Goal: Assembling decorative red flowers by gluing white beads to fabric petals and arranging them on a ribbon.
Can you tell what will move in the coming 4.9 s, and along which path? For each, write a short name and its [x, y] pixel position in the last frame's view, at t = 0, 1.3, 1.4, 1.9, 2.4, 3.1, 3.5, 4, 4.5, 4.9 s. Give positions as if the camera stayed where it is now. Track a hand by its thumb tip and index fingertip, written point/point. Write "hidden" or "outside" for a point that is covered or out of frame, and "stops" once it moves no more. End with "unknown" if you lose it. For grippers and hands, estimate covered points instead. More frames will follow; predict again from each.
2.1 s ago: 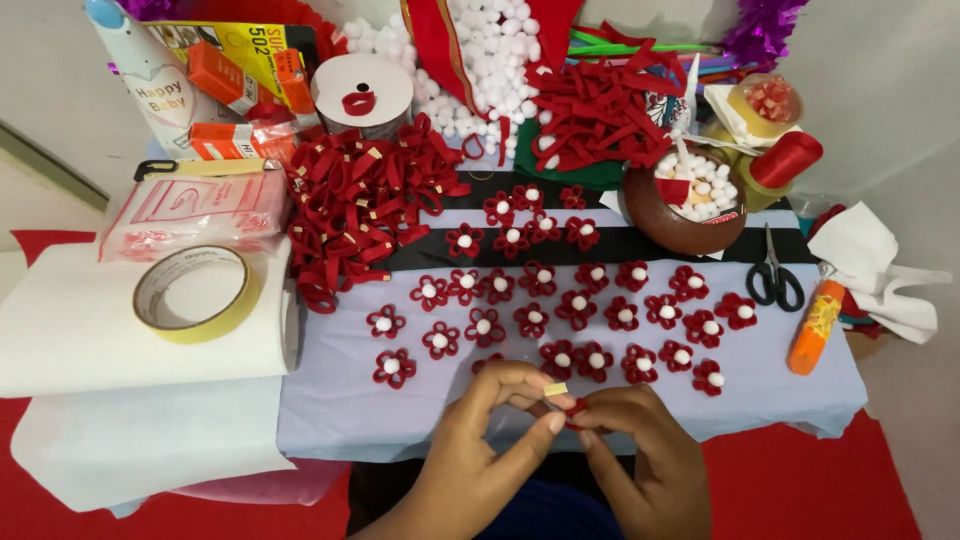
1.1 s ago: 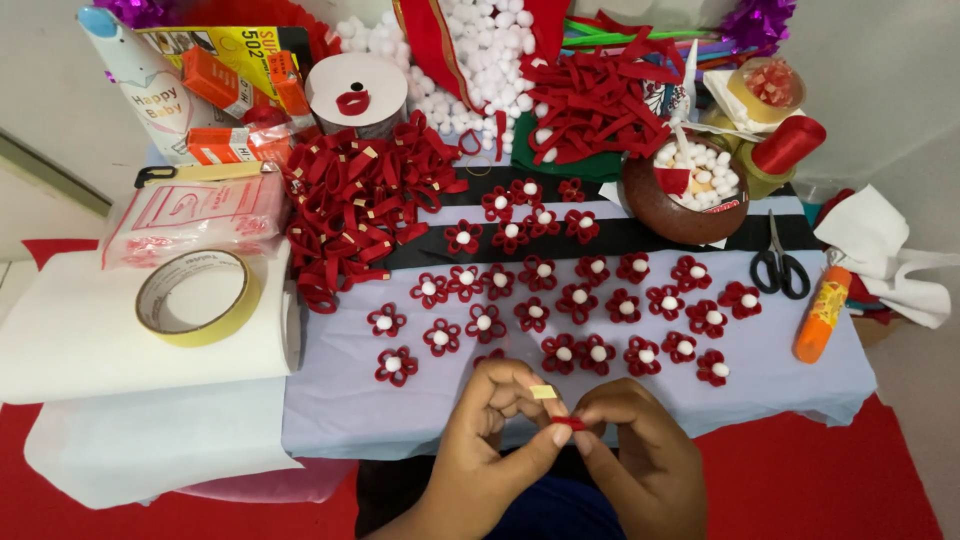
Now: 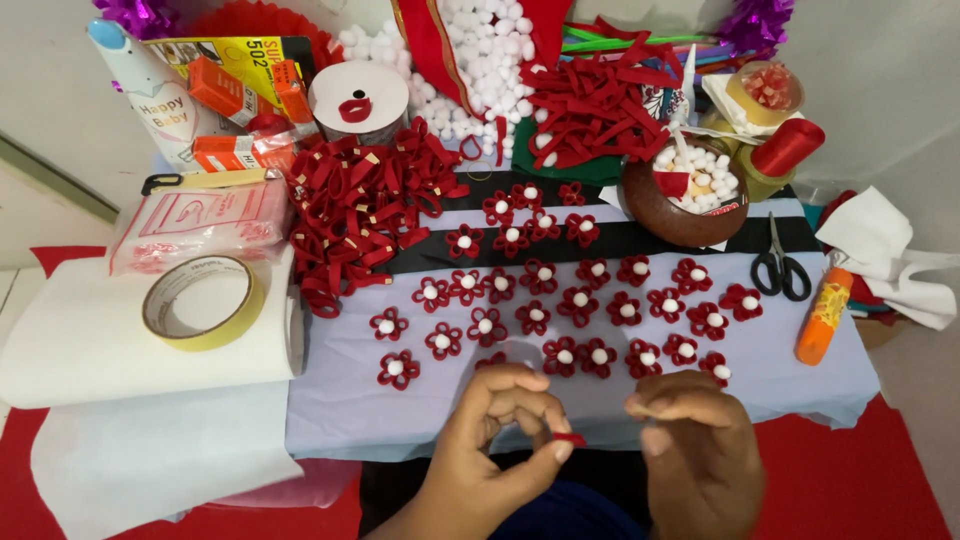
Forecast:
red fabric petal loop: [569, 440] [572, 445] [575, 448] [577, 449] [581, 461] [592, 456] [590, 466] [590, 453] [608, 411] [609, 413]
small piece of yellow tape: [648, 422] [596, 467] [592, 464] [596, 450] [603, 458] hidden hidden hidden hidden hidden
left hand: [569, 445]/[544, 389] [573, 448]/[569, 440] [576, 450]/[571, 442] [581, 456]/[575, 443] [585, 463]/[585, 453] [585, 455]/[582, 453] [570, 450]/[582, 463] [578, 447]/[570, 449] [577, 453]/[578, 385] [587, 463]/[592, 390]
right hand: [641, 429]/[652, 412] [597, 473]/[603, 463] [591, 469]/[601, 462] [592, 452]/[602, 448] [598, 458]/[631, 438] [598, 455]/[595, 438] [593, 466]/[595, 459] [596, 452]/[602, 428] [615, 415]/[610, 406] [616, 418]/[618, 407]

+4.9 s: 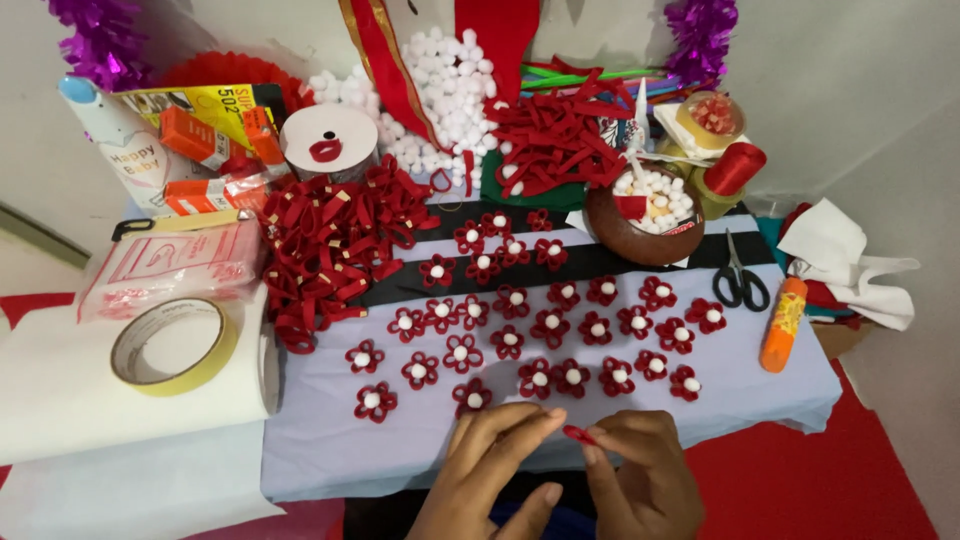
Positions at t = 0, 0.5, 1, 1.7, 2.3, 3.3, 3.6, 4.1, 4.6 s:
red fabric petal loop: [579, 435] [583, 444] [586, 443] [557, 453] [565, 452] [572, 470] [568, 463] [563, 466] [567, 428]
small piece of yellow tape: hidden hidden hidden hidden hidden [558, 472] [558, 463] [554, 464] [558, 428]
left hand: [558, 486]/[560, 413] [566, 500]/[572, 427] [561, 502]/[570, 431] [540, 452]/[566, 431] [548, 462]/[559, 423] [549, 466]/[558, 443] [551, 459]/[552, 436] [546, 455]/[549, 439] [517, 429]/[526, 415]
right hand: [586, 439]/[587, 428] [587, 447]/[587, 438] [588, 449]/[594, 440] [555, 462]/[575, 429] [558, 462]/[577, 446] [569, 476]/[570, 449] [560, 468]/[571, 445] [563, 472]/[571, 467] [571, 436]/[572, 429]

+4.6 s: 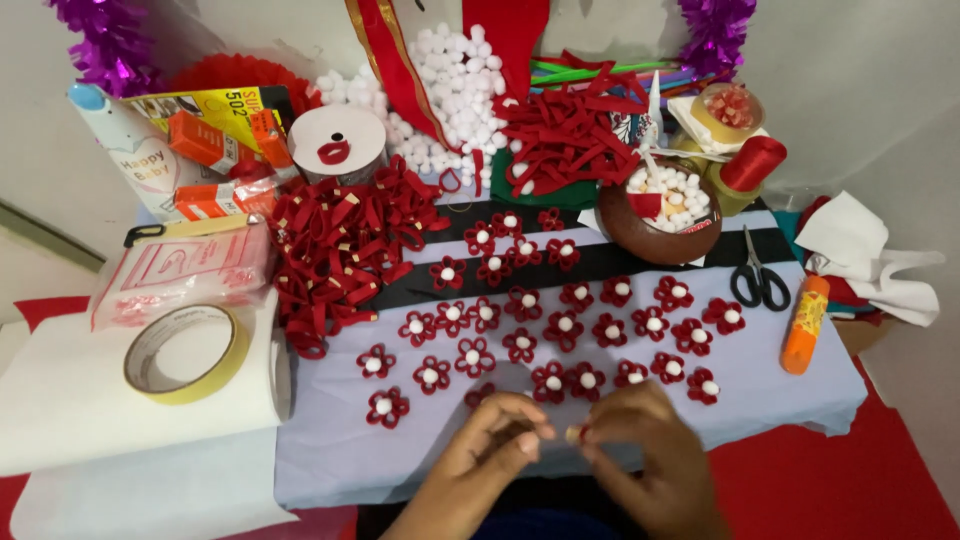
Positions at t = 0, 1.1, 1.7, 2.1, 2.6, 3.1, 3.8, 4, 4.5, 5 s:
left hand: [530, 436]/[539, 421] [396, 270]/[408, 266] [397, 271]/[404, 266] [392, 271]/[403, 263] [397, 273]/[407, 267] stops
right hand: [586, 444]/[587, 436] [563, 215]/[570, 225] [558, 223]/[561, 225] [569, 210]/[561, 207] [532, 213]/[544, 225] [532, 216]/[543, 219] [563, 197]/[564, 202] [568, 223]/[567, 220] [563, 225]/[564, 220] [560, 226]/[563, 228]

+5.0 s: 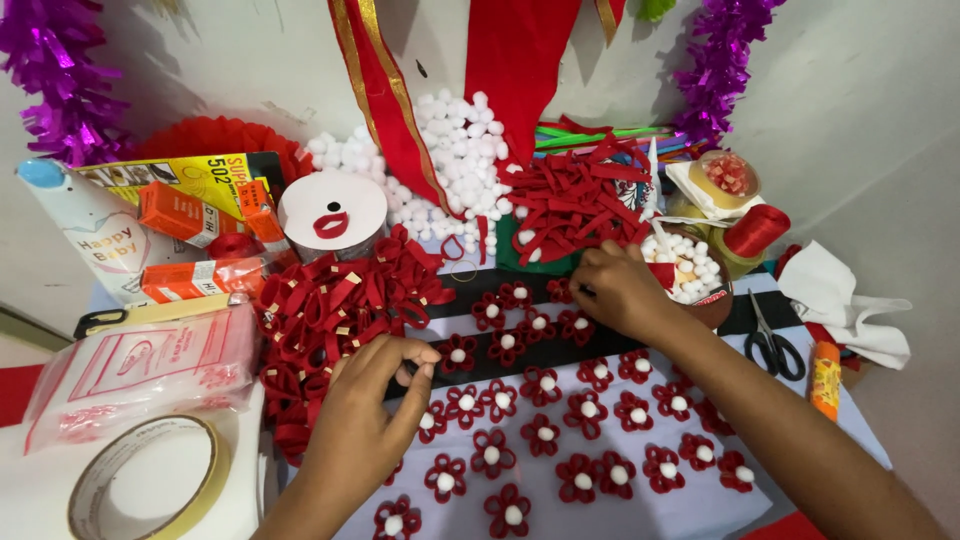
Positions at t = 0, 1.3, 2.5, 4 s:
left hand: [426, 373]/[436, 364] [426, 375]/[436, 366] [426, 374]/[435, 364] [554, 262]/[554, 266]
right hand: [575, 294]/[578, 296] [544, 287]/[561, 290] [576, 295]/[582, 301] [581, 290]/[581, 285]

